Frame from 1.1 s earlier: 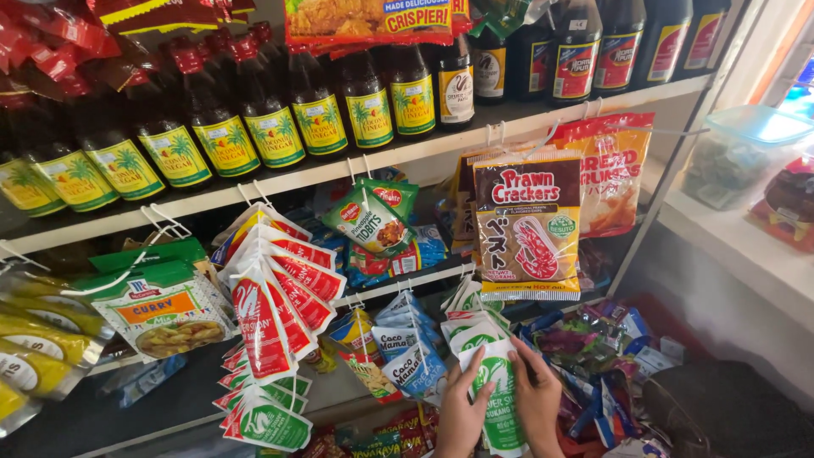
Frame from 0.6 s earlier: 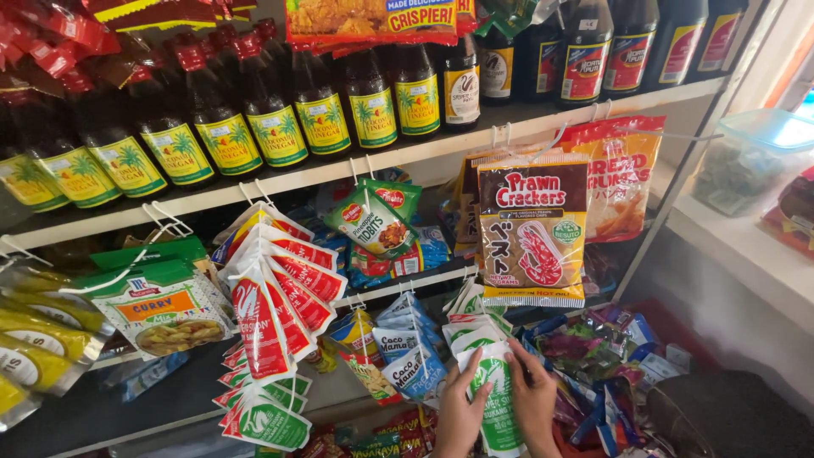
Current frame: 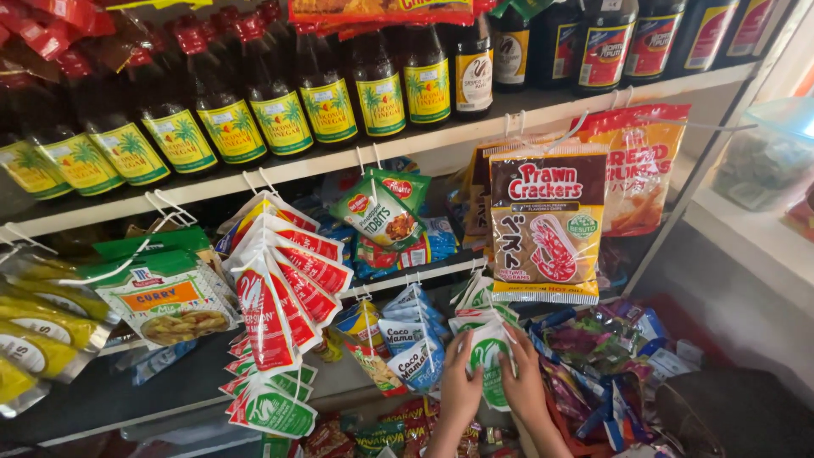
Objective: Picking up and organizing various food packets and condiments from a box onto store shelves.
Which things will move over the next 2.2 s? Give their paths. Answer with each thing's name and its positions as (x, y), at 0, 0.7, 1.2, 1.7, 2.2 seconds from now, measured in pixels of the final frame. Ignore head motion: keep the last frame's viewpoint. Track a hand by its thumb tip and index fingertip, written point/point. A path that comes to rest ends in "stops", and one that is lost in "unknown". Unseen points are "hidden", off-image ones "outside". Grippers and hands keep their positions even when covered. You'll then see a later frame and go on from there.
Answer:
left hand: (481, 368)/(471, 328) outside outside outside outside
right hand: (501, 356)/(504, 328) outside outside outside outside

